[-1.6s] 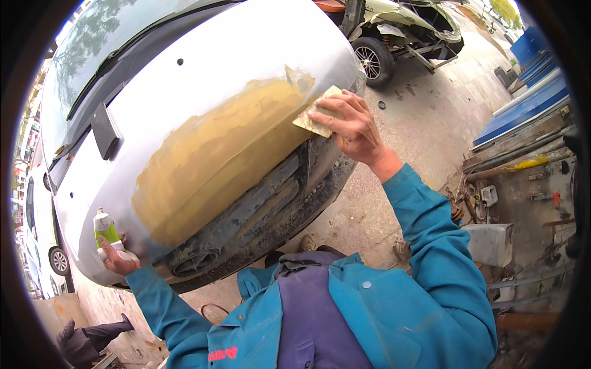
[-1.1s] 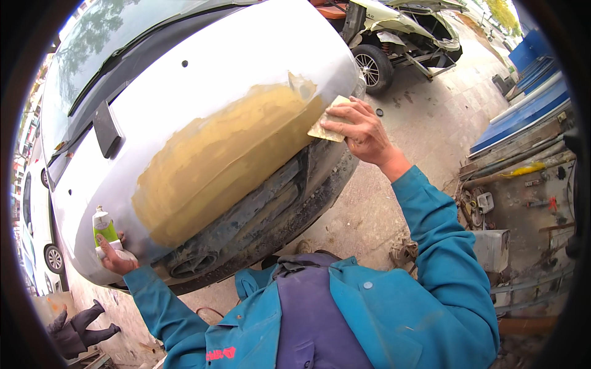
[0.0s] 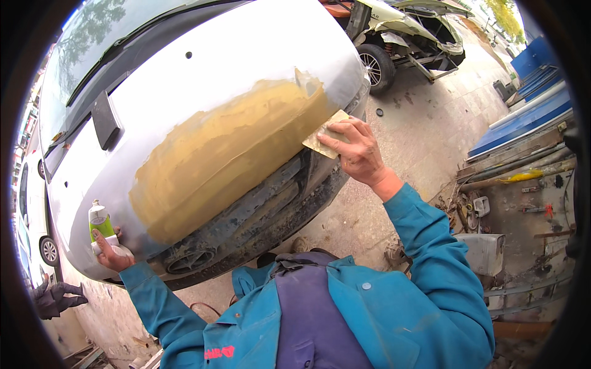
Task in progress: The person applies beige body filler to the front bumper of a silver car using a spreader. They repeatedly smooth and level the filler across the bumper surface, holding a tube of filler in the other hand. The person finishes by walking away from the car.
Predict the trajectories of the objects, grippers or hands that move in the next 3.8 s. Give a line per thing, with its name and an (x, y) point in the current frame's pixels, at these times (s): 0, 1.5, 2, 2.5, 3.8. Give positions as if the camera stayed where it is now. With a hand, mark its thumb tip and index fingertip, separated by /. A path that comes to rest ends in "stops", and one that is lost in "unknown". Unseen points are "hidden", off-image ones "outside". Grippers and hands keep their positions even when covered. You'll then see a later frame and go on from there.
flat beige filler spreader: (329, 135) (310, 113) (264, 138) (186, 213) (233, 184)
green and white filler tube: (101, 224) (103, 225) (113, 226) (119, 226) (162, 263)
left hand: (95, 232)/(98, 225) (97, 235)/(101, 226) (103, 237)/(111, 225) (108, 234)/(120, 221) (150, 268)/(162, 254)
right hand: (340, 141)/(320, 133) (324, 129)/(308, 110) (272, 157)/(264, 129) (199, 224)/(184, 198) (249, 197)/(223, 188)

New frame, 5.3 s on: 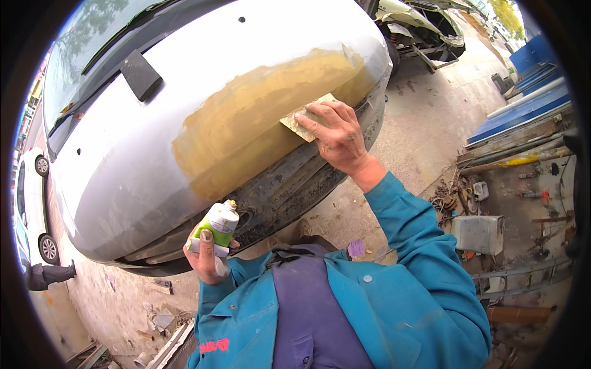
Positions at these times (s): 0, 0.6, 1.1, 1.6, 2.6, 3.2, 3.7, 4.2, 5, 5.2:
flat beige filler spreader: (309, 117) (334, 103) (342, 122) (323, 144) (285, 208) (282, 150) (268, 143) (250, 135) (281, 139) (291, 157)
green and white filler tube: (214, 229) (220, 225) (221, 224) (224, 224) (239, 226) (145, 203) (129, 193) stops
left hand: (203, 231)/(214, 214) (209, 228)/(219, 212) (211, 227)/(221, 210) (211, 227)/(223, 210) (230, 230)/(236, 210) (135, 209)/(145, 200) (122, 200)/(127, 190) stops
right hand: (320, 127)/(300, 117) (344, 113)/(326, 104) (352, 131)/(333, 121) (331, 153)/(314, 141) (290, 210)/(278, 202) (295, 161)/(273, 148) (281, 157)/(255, 147) (264, 150)/(240, 139) (291, 154)/(268, 141) (299, 171)/(278, 159)

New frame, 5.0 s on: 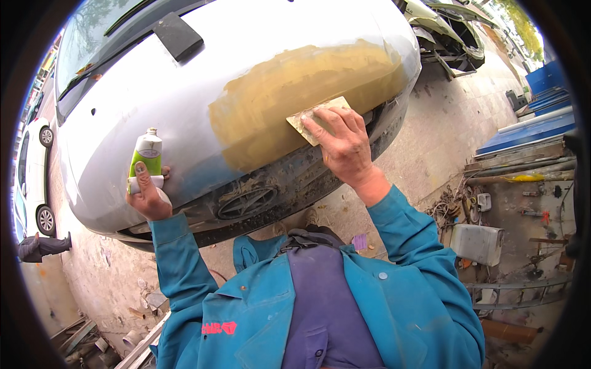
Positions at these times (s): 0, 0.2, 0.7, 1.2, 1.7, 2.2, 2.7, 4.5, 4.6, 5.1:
flat beige filler spreader: (319, 120) (325, 139) (342, 106) (361, 117) (368, 129) (296, 140) (295, 165) (362, 129) (363, 124) (363, 98)
green and white filler tube: (147, 159) (146, 159) (144, 160) (143, 160) (143, 162) (147, 159) (150, 159) (140, 157) (138, 157) (134, 162)
left hand: (139, 164)/(144, 157) (138, 164)/(143, 157) (136, 165)/(141, 158) (135, 166)/(140, 159) (135, 166)/(140, 160) (139, 163)/(143, 156) (142, 163)/(147, 154) (128, 163)/(137, 154) (127, 164)/(135, 153) (124, 169)/(128, 163)
right hand: (326, 136)/(307, 120) (331, 154)/(313, 140) (352, 121)/(332, 107) (365, 129)/(352, 117) (372, 139)/(358, 127) (304, 158)/(281, 141) (301, 180)/(278, 165) (363, 142)/(351, 126) (364, 137)/(352, 122) (368, 111)/(352, 99)

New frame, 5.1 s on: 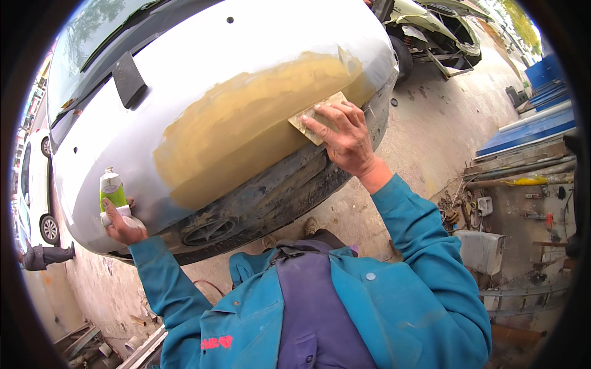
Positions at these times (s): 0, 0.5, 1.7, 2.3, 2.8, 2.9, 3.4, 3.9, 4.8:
flat beige filler spreader: (319, 117) (341, 120) (354, 116) (352, 105) (365, 86) (355, 91) (372, 84) (350, 103) (320, 135)
green and white filler tube: (113, 194) (107, 195) (105, 197) (106, 197) (107, 198) (108, 197) (109, 197) (120, 199) (125, 193)
left hand: (104, 202)/(108, 194) (100, 200)/(103, 195) (100, 203)/(103, 197) (100, 204)/(102, 198) (101, 203)/(103, 197) (102, 204)/(104, 198) (104, 204)/(107, 198) (112, 205)/(116, 198) (116, 199)/(125, 190)
right hand: (326, 131)/(305, 120) (346, 134)/(329, 123) (358, 127)/(343, 116) (359, 116)/(353, 95) (368, 100)/(365, 79) (362, 105)/(359, 82) (373, 98)/(371, 79) (354, 120)/(353, 92) (322, 154)/(318, 127)

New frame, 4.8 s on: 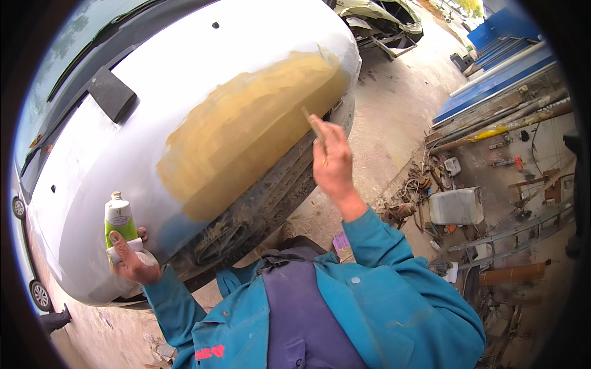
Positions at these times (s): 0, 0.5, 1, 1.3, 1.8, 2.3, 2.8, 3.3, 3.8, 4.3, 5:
flat beige filler spreader: (313, 125) (288, 144) (342, 86) (317, 110) (266, 156) (208, 216) (316, 154) (300, 154) (312, 147) (263, 100) (265, 102)
green and white filler tube: (119, 225) (112, 233) (112, 236) (123, 235) (135, 232) (134, 224) (127, 217) (122, 218) (125, 218) (129, 218) (134, 218)
left hand: (112, 233)/(118, 223) (106, 241)/(109, 232) (104, 244)/(107, 234) (112, 243)/(119, 230) (122, 240)/(129, 223) (122, 230)/(131, 216) (117, 224)/(125, 212) (114, 224)/(120, 213) (116, 224)/(124, 214) (121, 224)/(123, 211) (126, 225)/(125, 208)
right hand: (317, 142)/(311, 117) (299, 159)/(293, 130) (341, 100)/(339, 80) (320, 126)/(318, 100) (272, 176)/(267, 141) (222, 228)/(203, 204) (317, 151)/(312, 141) (299, 157)/(298, 140) (311, 151)/(306, 138) (277, 112)/(258, 99) (284, 111)/(262, 101)

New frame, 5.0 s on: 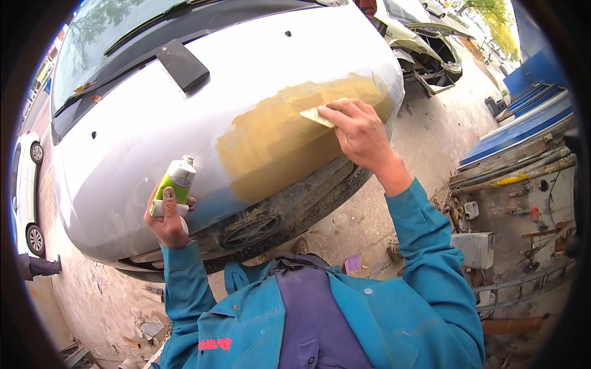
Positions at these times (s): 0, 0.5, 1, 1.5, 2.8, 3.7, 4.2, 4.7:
flat beige filler spreader: (323, 113) (326, 127) (307, 166) (288, 187) (312, 141) (293, 146) (287, 161) (259, 140)
green and white filler tube: (175, 185) (176, 185) (210, 199) (235, 213) (169, 183) (172, 183) stops
left hand: (166, 189)/(167, 175) (168, 190)/(169, 175) (197, 201)/(212, 187) (223, 215)/(234, 195) (161, 188)/(161, 174) (164, 187)/(164, 171) stops
right hand: (338, 124)/(321, 111) (339, 138)/(323, 126) (319, 173)/(302, 160) (301, 194)/(281, 178) (327, 151)/(307, 138) (315, 153)/(292, 141) (300, 171)/(278, 159) (272, 152)/(251, 140)

